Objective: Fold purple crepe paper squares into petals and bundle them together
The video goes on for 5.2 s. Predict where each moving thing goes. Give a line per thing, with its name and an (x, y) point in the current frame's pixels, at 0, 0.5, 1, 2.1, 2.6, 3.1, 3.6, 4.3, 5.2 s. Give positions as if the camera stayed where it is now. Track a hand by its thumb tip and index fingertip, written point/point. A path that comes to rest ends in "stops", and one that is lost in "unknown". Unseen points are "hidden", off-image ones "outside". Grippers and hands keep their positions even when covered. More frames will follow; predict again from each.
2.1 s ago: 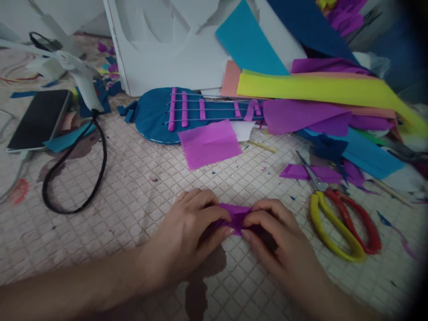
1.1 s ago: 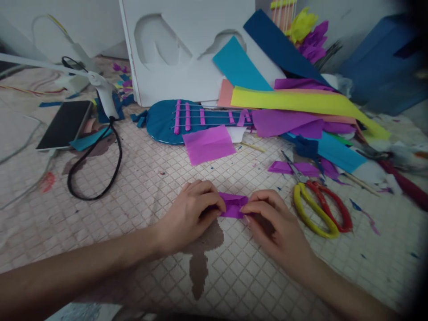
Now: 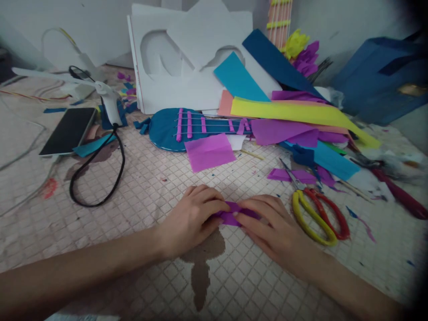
folded purple crepe paper petal: (231, 214) (228, 212) (232, 210) (233, 207) (233, 205) (231, 206) (232, 207) (233, 209) (222, 200)
left hand: (222, 217)/(231, 214) (224, 232)/(228, 216) (222, 215)/(228, 217) (224, 201)/(219, 207) (222, 198)/(218, 204) (220, 199)/(220, 199) (220, 198)/(220, 202) (229, 206)/(228, 211) (229, 216)/(222, 201)
right hand: (248, 225)/(233, 218) (252, 230)/(234, 223) (249, 224)/(235, 219) (247, 207)/(249, 213) (246, 203)/(250, 210) (247, 206)/(247, 206) (247, 207)/(245, 207) (231, 217)/(230, 210) (234, 206)/(234, 211)

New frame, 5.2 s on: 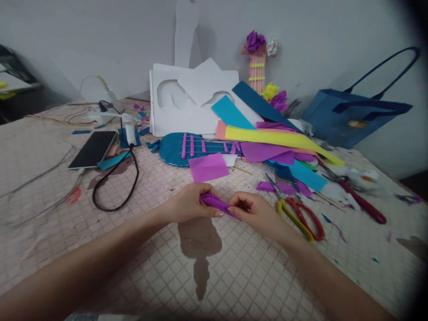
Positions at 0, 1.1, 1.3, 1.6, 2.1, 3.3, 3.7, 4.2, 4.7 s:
folded purple crepe paper petal: (219, 204) (221, 202) (221, 204) (221, 206) (222, 204) (257, 195) (279, 185) (284, 186) (284, 186)
left hand: (225, 215)/(220, 205) (214, 184)/(211, 197) (221, 193)/(219, 191) (223, 201)/(218, 201) (223, 200)/(217, 201) (248, 193)/(241, 195) (270, 180)/(267, 183) (275, 178)/(269, 177) (268, 179)/(264, 180)
right hand: (229, 209)/(229, 214) (228, 205)/(234, 211) (227, 206)/(234, 212) (222, 210)/(230, 215) (227, 210)/(232, 213) (261, 194)/(260, 198) (293, 186)/(288, 188) (289, 215)/(293, 202) (289, 212)/(292, 201)

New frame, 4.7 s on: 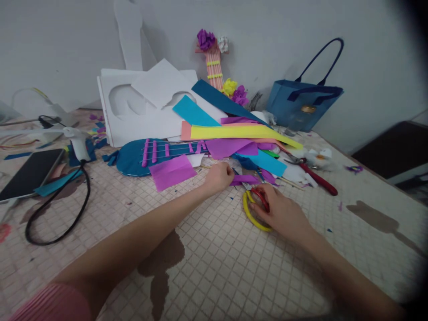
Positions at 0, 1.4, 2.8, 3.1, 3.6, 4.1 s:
purple crepe paper square: (173, 172) (173, 172) (171, 167) (172, 169) (181, 201) (158, 219)
left hand: (234, 174)/(231, 175) (236, 179)/(230, 174) (181, 183)/(186, 179) (176, 184)/(182, 185) (160, 208)/(171, 210) (148, 231)/(158, 233)
right hand: (254, 204)/(257, 192) (261, 205)/(258, 191) (219, 192)/(211, 181) (197, 196)/(187, 187) (197, 208)/(186, 203) (193, 183)/(190, 176)

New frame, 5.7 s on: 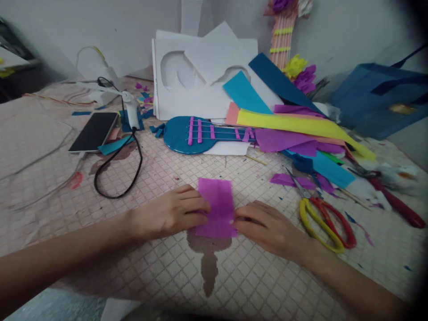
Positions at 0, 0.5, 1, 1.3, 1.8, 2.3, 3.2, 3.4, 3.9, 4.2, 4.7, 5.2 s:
purple crepe paper square: (216, 208) (214, 206) (213, 205) (215, 201) (223, 206) (222, 218) (228, 217) (227, 217) (228, 213) stops
left hand: (203, 221)/(208, 224) (199, 222)/(208, 219) (204, 213)/(215, 210) (207, 208)/(212, 209) (204, 215)/(215, 209) (218, 162)/(229, 156) (215, 229)/(220, 232) (214, 239)/(219, 234) (225, 227)/(222, 229) (222, 224)/(223, 225) stops
right hand: (244, 228)/(234, 228) (238, 221)/(233, 224) (236, 217)/(229, 218) (240, 209)/(231, 210) (250, 217)/(241, 221) (250, 228)/(245, 232) (251, 236)/(240, 233) (248, 236)/(243, 242) (238, 231)/(241, 233) (239, 228)/(243, 232) (239, 226)/(242, 232) (237, 226)/(240, 230)

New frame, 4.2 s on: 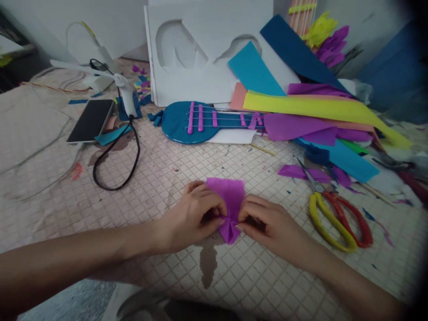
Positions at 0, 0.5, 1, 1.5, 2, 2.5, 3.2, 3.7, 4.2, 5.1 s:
left hand: (222, 218)/(223, 219) (220, 217)/(224, 219) (220, 216)/(225, 217) (220, 217)/(223, 215) (206, 209)/(215, 204) (210, 270)/(225, 230) (214, 265)/(231, 245) (215, 266)/(233, 246) (219, 267)/(237, 245) (215, 264)/(236, 243)
right hand: (240, 222)/(244, 227) (240, 220)/(243, 227) (238, 220)/(242, 224) (236, 222)/(229, 224) (236, 224)/(227, 226) (236, 224)/(229, 226) (235, 223)/(228, 224) (237, 221)/(227, 215) (239, 220)/(227, 214) (237, 225)/(234, 195)

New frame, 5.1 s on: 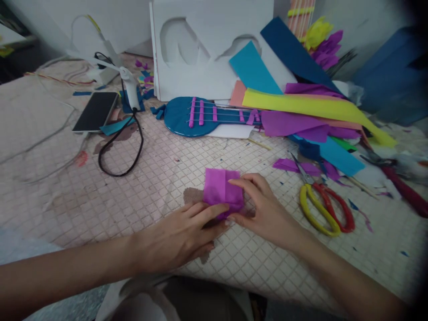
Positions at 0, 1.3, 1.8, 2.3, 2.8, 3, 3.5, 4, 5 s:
purple crepe paper square: (223, 192) (225, 194) (224, 195) (231, 194) (237, 193) (236, 194) (238, 173) (233, 175) (224, 185)
left hand: (212, 244)/(232, 226) (213, 246)/(228, 221) (215, 186)/(214, 163) (219, 170)/(222, 161) (236, 169)/(237, 156) (234, 177)/(237, 159) (229, 176)/(233, 158) (222, 155)/(226, 150) (213, 201)/(226, 185)
right hand: (233, 211)/(231, 183) (251, 185)/(245, 185) (236, 178)/(239, 170) (242, 175)/(244, 169) (251, 161)/(250, 159) (239, 176)/(238, 158) (259, 164)/(253, 159) (256, 168)/(245, 167) (242, 201)/(233, 204)

